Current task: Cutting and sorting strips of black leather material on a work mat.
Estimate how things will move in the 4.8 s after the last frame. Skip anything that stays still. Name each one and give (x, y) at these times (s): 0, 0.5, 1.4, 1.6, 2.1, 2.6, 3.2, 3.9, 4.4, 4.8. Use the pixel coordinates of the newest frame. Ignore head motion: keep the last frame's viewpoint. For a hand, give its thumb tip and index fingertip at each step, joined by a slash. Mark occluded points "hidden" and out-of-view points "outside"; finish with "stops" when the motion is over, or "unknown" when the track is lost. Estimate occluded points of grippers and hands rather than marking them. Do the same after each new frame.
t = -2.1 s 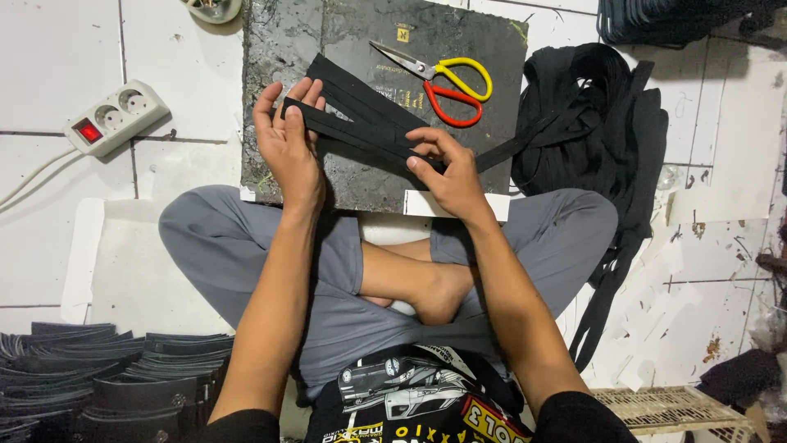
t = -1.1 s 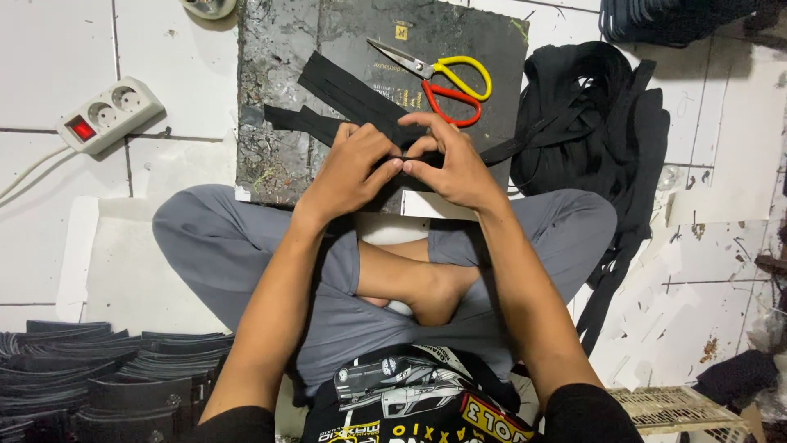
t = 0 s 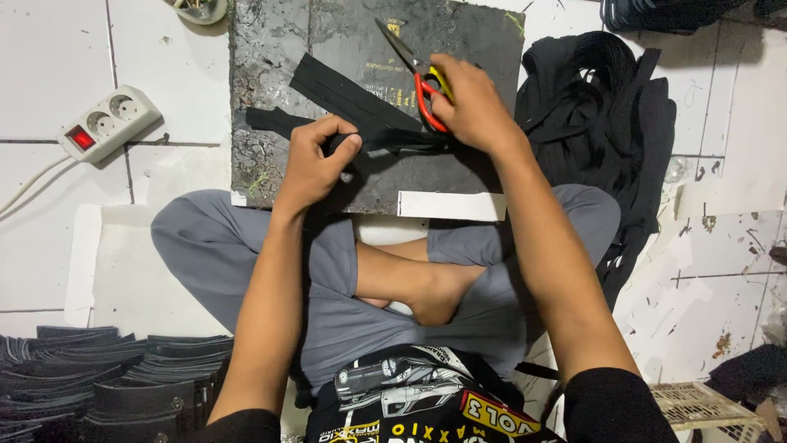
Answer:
scissors with red and yellow handles: (421, 76) (416, 185) (387, 190) (388, 189) (388, 187) (388, 189) (390, 186) (433, 101) (431, 65) (429, 65)
long black strip: (430, 141) (458, 137) (448, 136) (448, 138) (448, 138) (448, 137) (451, 139) (409, 128) (409, 128) (413, 120)
short black strip: (293, 124) (291, 125) (290, 125) (289, 126) (289, 126) (288, 126) (292, 127) (287, 122) (276, 128) (294, 121)
short black strip: hidden hidden hidden hidden hidden hidden hidden (280, 132) (272, 139) (310, 101)
left hand: (358, 140)/(350, 139) (360, 135)/(353, 132) (357, 134)/(351, 130) (357, 135)/(351, 130) (358, 134)/(351, 131) (356, 133)/(350, 130) (362, 139)/(357, 134) (371, 140)/(366, 132) (366, 152)/(356, 132) (382, 154)/(387, 139)
right hand: (439, 95)/(439, 51) (397, 204)/(397, 183) (372, 201)/(374, 191) (373, 199)/(374, 190) (370, 195)/(376, 187) (371, 193)/(378, 193) (372, 190)/(381, 191) (428, 128)/(441, 94) (424, 95)/(431, 80) (422, 102)/(424, 97)

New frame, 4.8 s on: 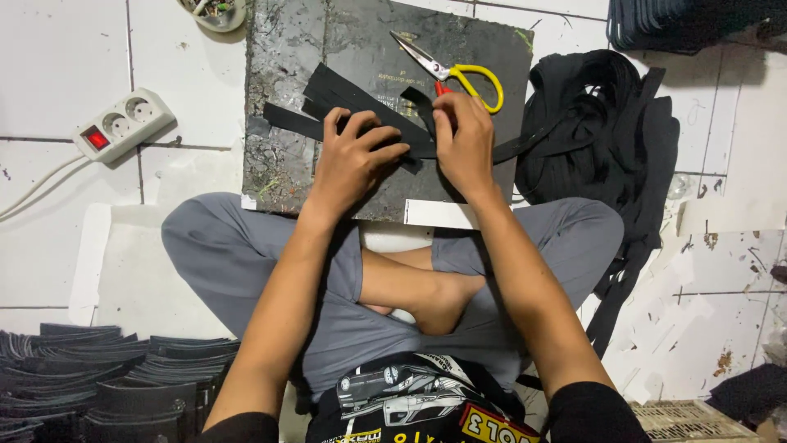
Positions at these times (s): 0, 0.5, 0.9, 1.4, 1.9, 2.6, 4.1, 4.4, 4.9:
long black strip: (427, 129) (432, 134) (434, 132) (475, 154) (418, 121) (454, 146) (468, 170) (488, 169) (521, 166)
short black strip: (310, 127) (276, 113) (290, 98) (339, 86) stops
short black strip: (327, 108) (358, 121) (375, 96) (368, 74) stops
left hand: (396, 162)/(401, 148) (356, 144)/(353, 115) (379, 112)/(379, 80) (398, 138)/(385, 110) (249, 89)/(246, 91) (455, 157)/(454, 146) (421, 147)/(407, 148) (455, 142)/(457, 118) (513, 148)/(491, 146)
right hand: (436, 112)/(439, 107) (436, 114)/(432, 98) (437, 122)/(437, 102) (403, 135)/(399, 111) (528, 122)/(539, 139) (456, 151)/(462, 152) (533, 176)/(538, 184) (551, 177)/(550, 185) (545, 173)/(546, 182)

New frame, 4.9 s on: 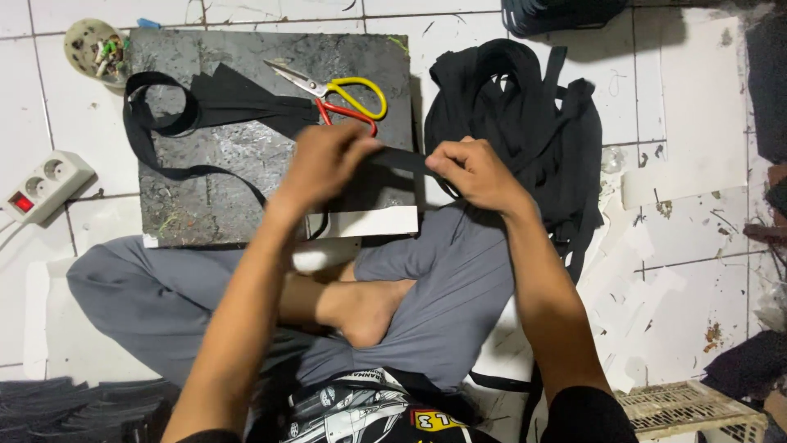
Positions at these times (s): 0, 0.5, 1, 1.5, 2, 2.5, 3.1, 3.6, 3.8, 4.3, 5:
long black strip: (400, 160) (448, 154) (430, 123) (414, 152) (393, 141) (335, 152) (339, 153) (356, 147) (326, 154) (338, 156) (344, 168)
short black strip: (228, 116) (228, 116) (228, 116) (228, 116) (228, 116) (228, 116) (228, 116) hidden hidden hidden (257, 121)
left hand: (378, 144)/(364, 146) (454, 151)/(455, 135) (323, 93)/(313, 95) (367, 135)/(360, 135) (347, 137)/(339, 143) (343, 158)/(337, 159) (301, 155)/(295, 158) (266, 155)/(260, 159) (287, 160)/(282, 162) (268, 164)/(264, 164) (254, 135)/(242, 126)
right hand: (429, 162)/(437, 171) (450, 152)/(457, 162) (536, 146)/(546, 164) (546, 141)/(566, 126) (457, 117)/(469, 138) (353, 157)/(350, 143) (373, 130)/(387, 110) (452, 120)/(469, 126) (358, 147)/(370, 121) (402, 134)/(410, 133) (349, 165)/(356, 164)

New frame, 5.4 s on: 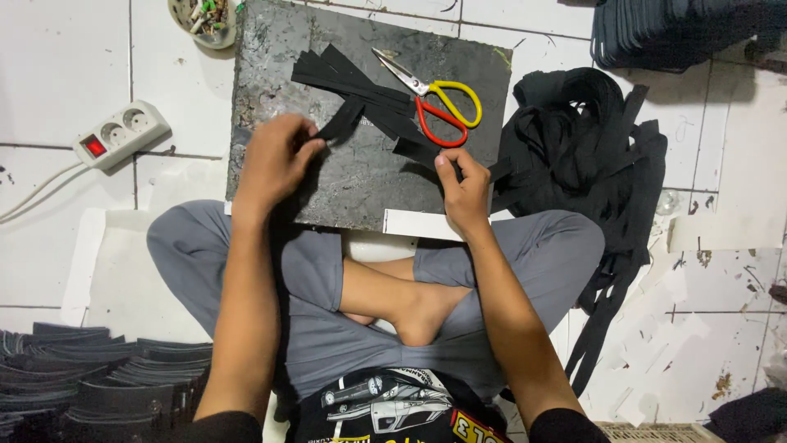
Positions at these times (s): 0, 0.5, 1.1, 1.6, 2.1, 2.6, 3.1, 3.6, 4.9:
long black strip: (428, 155) (456, 188) (446, 193) (458, 200) (462, 197) (468, 198) (474, 198) stops
short black strip: (337, 126) (364, 130) (354, 147) (364, 147) (344, 137) (351, 142) stops
left hand: (321, 144)/(309, 134) (358, 146)/(359, 142) (364, 153)/(365, 161) (353, 141)/(365, 132) (349, 139)/(355, 127) (344, 135)/(349, 127) (341, 132)/(348, 125) (339, 133)/(346, 121) (336, 130)/(343, 129)
right hand: (438, 160)/(440, 163) (403, 142)/(396, 145) (375, 159)/(377, 150) (384, 156)/(378, 159) (384, 162)/(389, 152) (390, 168)/(398, 119) (399, 167)/(410, 112) (403, 172)/(405, 125) (404, 170)/(404, 128)

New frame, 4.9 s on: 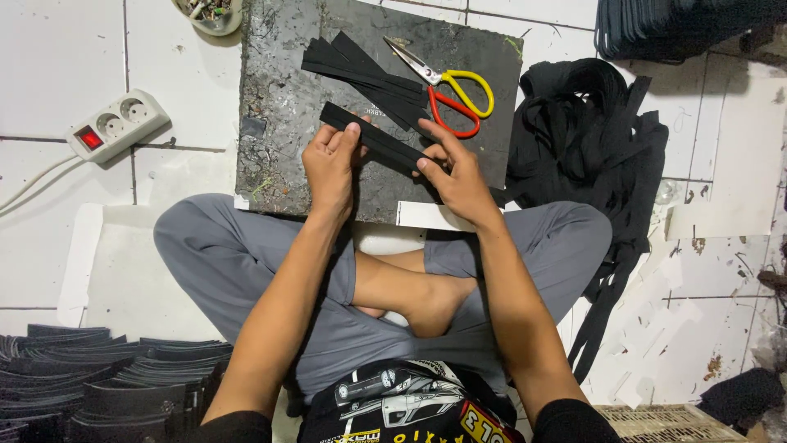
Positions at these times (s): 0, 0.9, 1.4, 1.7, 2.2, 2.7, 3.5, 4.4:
left hand: (352, 124)/(358, 123) (338, 120)/(341, 127) stops

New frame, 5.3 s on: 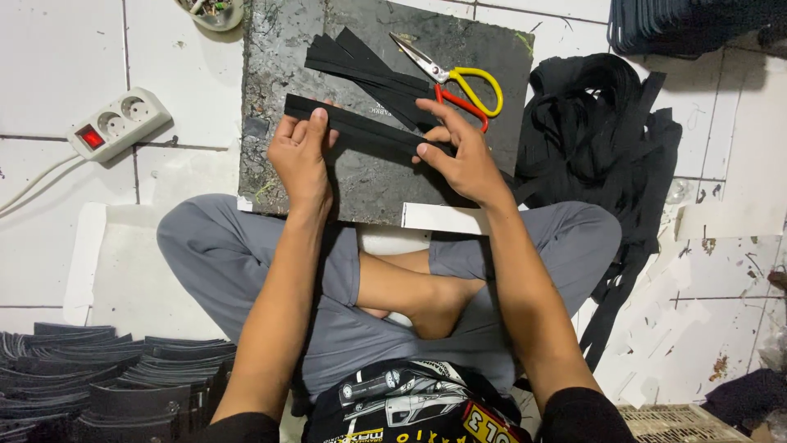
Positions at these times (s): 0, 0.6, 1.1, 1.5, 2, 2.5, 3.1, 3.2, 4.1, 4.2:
scissors with red and yellow handles: (445, 78) (445, 78) (445, 78) (445, 78) (445, 78) (452, 79) (431, 210) (423, 210) (415, 198) (415, 198)
long black strip: (512, 188) (512, 189) (511, 188) (512, 187) (512, 183) (452, 161) (469, 152) stops
short black strip: (352, 126) (352, 125) (352, 125) (374, 139) (336, 130) (324, 135) (315, 131) (314, 132) (315, 139) (315, 139)
left hand: (318, 110)/(316, 108) (317, 110)/(315, 109) (316, 110)/(316, 111) (360, 121)/(344, 91) (405, 160)/(395, 156) (401, 156)/(392, 151) (389, 138)/(382, 137) (389, 136)/(379, 134) (389, 144)/(384, 141) (391, 144)/(384, 141)
right hand: (420, 152)/(420, 104) (421, 149)/(419, 106) (419, 153)/(419, 106) (416, 155)/(415, 105) (414, 164)/(407, 108) (464, 105)/(467, 61) (421, 217)/(415, 217) (410, 218)/(409, 224) (399, 200)/(402, 204) (400, 200)/(403, 204)

